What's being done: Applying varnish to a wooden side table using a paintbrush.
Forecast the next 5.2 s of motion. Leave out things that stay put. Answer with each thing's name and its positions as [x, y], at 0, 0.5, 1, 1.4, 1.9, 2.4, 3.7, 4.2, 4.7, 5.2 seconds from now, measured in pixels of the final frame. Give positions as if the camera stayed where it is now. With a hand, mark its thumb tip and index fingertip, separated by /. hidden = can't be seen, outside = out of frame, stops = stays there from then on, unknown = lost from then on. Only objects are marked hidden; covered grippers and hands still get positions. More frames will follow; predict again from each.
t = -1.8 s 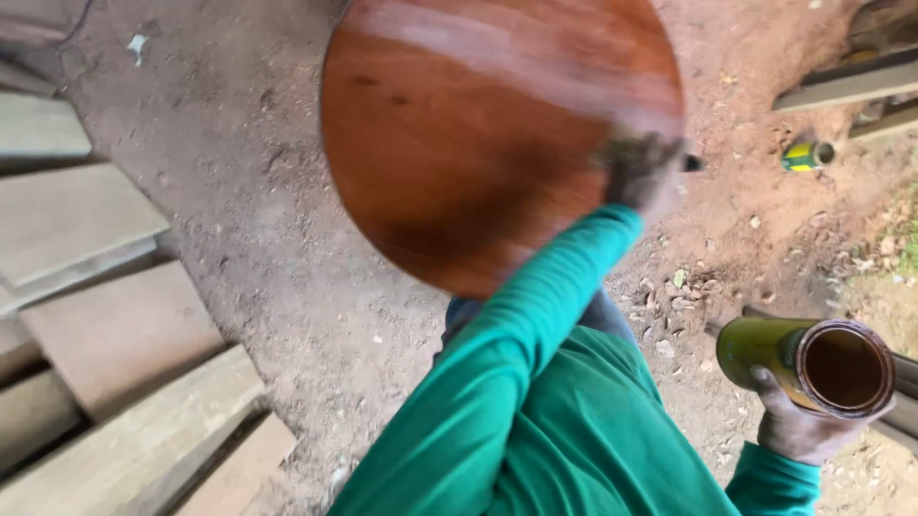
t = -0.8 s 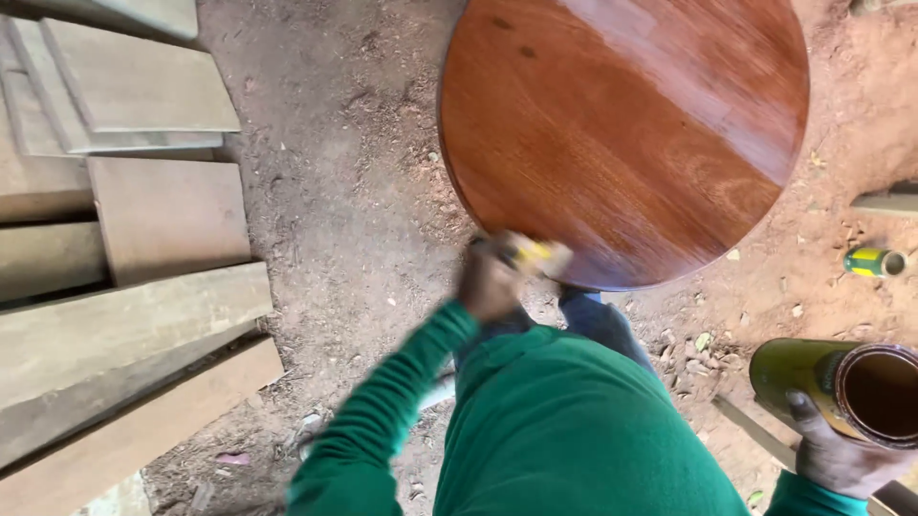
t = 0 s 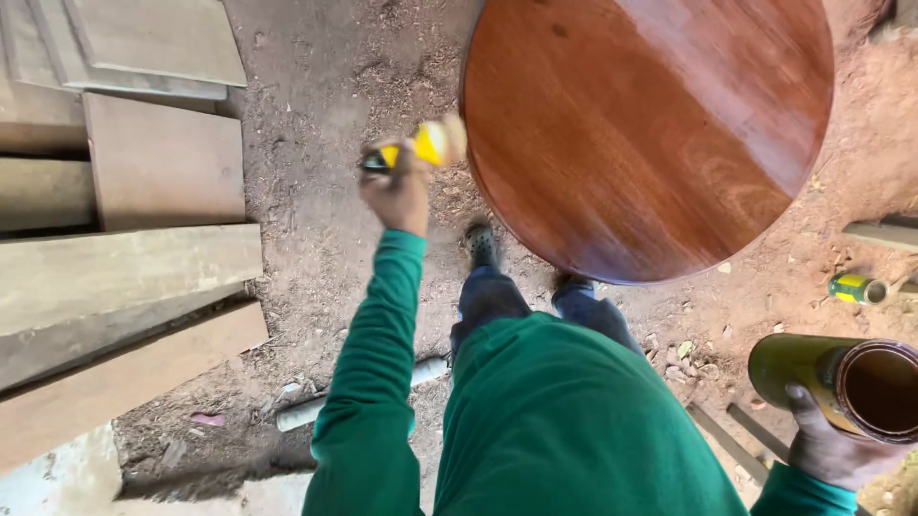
yellow-handled paintbrush: [420, 146] [435, 189] [435, 174] [462, 183] [600, 307] [522, 217] [645, 328] [548, 321] [753, 329] outside
open yellow varnish can: [835, 383] [825, 370] [852, 381] [873, 383] [913, 434] outside outside outside outside outside
left hand: [406, 155]/[403, 155] [413, 179]/[407, 177] [427, 186]/[421, 179] [448, 172]/[449, 167] [595, 317]/[596, 310] [525, 243]/[534, 235] [635, 349]/[640, 339] [568, 326]/[560, 316] [735, 343]/[765, 332] outside
right hand: [804, 387]/[900, 371] [790, 380]/[900, 363] [810, 387]/outside [836, 389]/outside [878, 436]/outside [884, 458]/outside [885, 452]/outside [896, 463]/outside [887, 464]/outside [885, 467]/outside

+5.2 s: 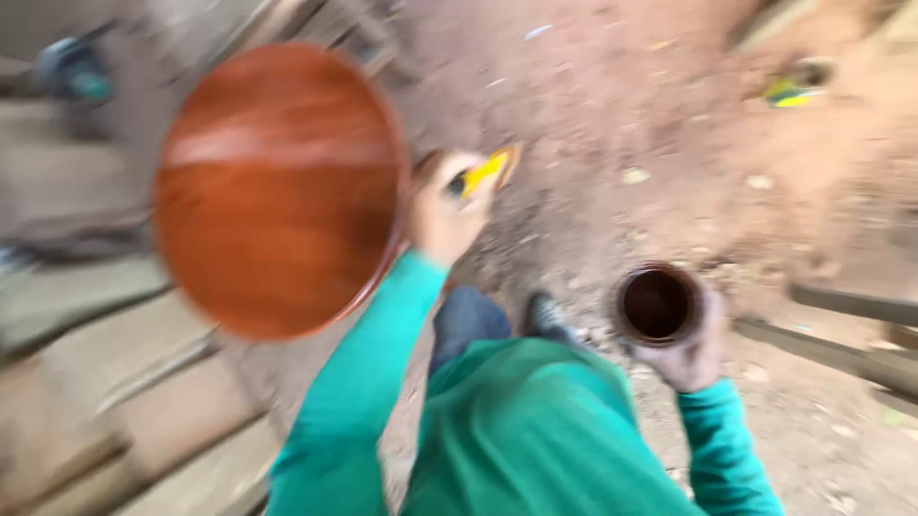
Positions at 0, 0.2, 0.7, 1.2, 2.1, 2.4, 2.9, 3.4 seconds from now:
yellow-handled paintbrush: [486, 171] [525, 231] [542, 157] [407, 26] outside [473, 9] [317, 130] [264, 146]
open yellow varnish can: [658, 304] [641, 267] [560, 159] [492, 40] outside outside outside outside
left hand: [487, 189]/[484, 165] [513, 228]/[501, 215] [539, 154]/[533, 132] [392, 22]/[387, 34] outside [452, 21]/[455, 36] [307, 143]/[292, 145] [285, 156]/[272, 138]
right hand: [632, 334]/[683, 273] [616, 305]/[648, 243] [541, 205]/[558, 110] [482, 107]/outside [524, 1]/outside outside outside outside

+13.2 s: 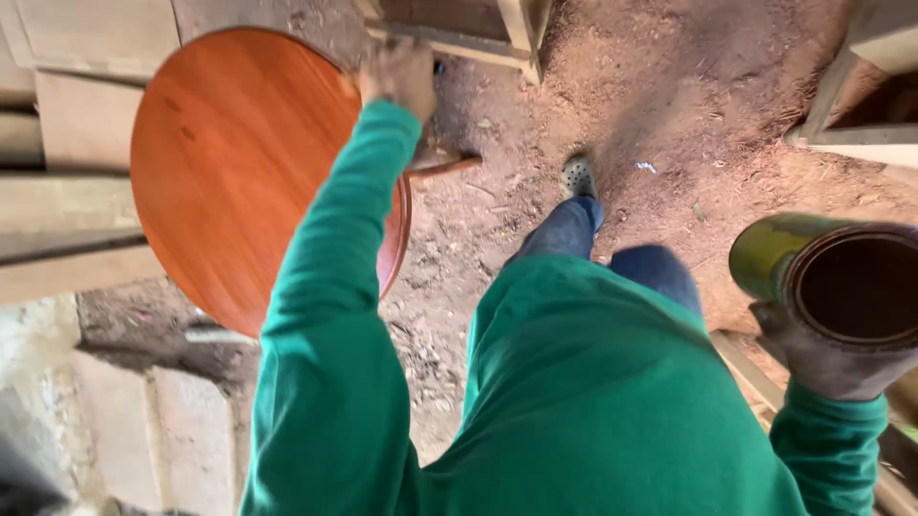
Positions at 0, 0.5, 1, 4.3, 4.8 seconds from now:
yellow-handled paintbrush: [390, 77] [481, 247] [512, 138] outside outside
open yellow varnish can: hidden [875, 37] outside hidden hidden
left hand: [423, 92]/[423, 59] [499, 242]/[491, 243] [514, 141]/[516, 142] outside outside

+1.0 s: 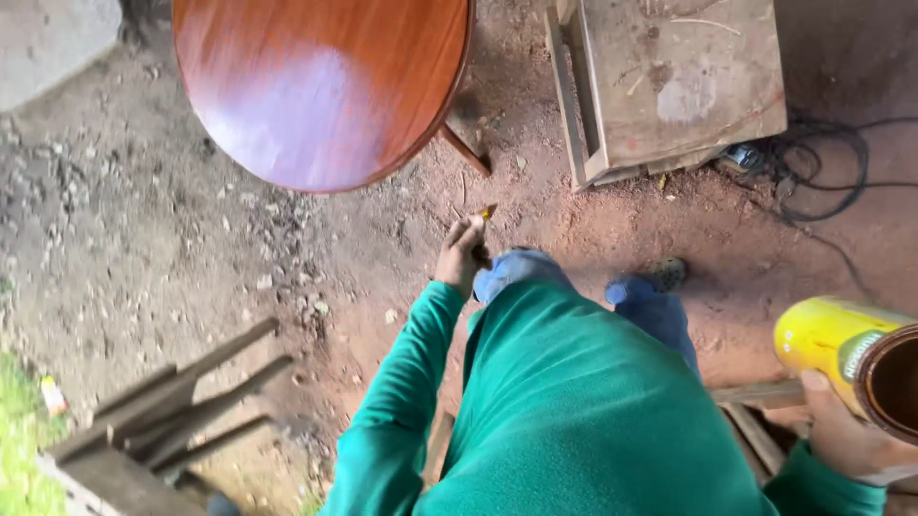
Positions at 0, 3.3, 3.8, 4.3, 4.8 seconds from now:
yellow-handled paintbrush: [480, 222] [655, 64] [599, 84] outside hidden
open yellow varnish can: [858, 358] hidden hidden hidden outside
left hand: [478, 226]/[480, 226] [680, 62]/[666, 70] [617, 87]/[624, 92] outside unknown

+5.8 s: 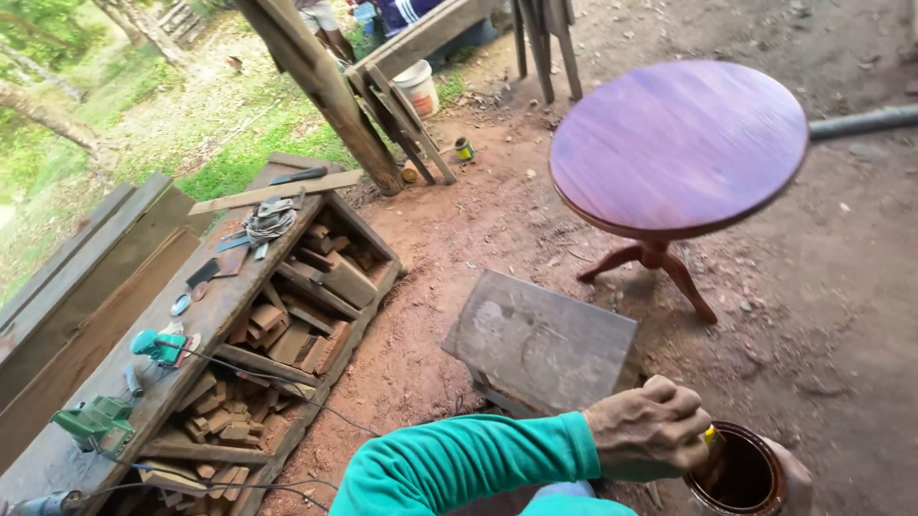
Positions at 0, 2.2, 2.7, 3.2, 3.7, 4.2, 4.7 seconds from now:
yellow-handled paintbrush: [707, 437] [633, 269] [605, 252] [545, 231] [668, 279] [625, 267] [585, 256]
open yellow varnish can: [733, 470] hidden hidden [860, 254] [801, 261] [857, 274] [838, 278]
left hand: [690, 443]/[686, 436] [632, 281]/[635, 280] [614, 270]/[618, 269] [542, 248]/[545, 245] [652, 291]/[655, 290] unknown

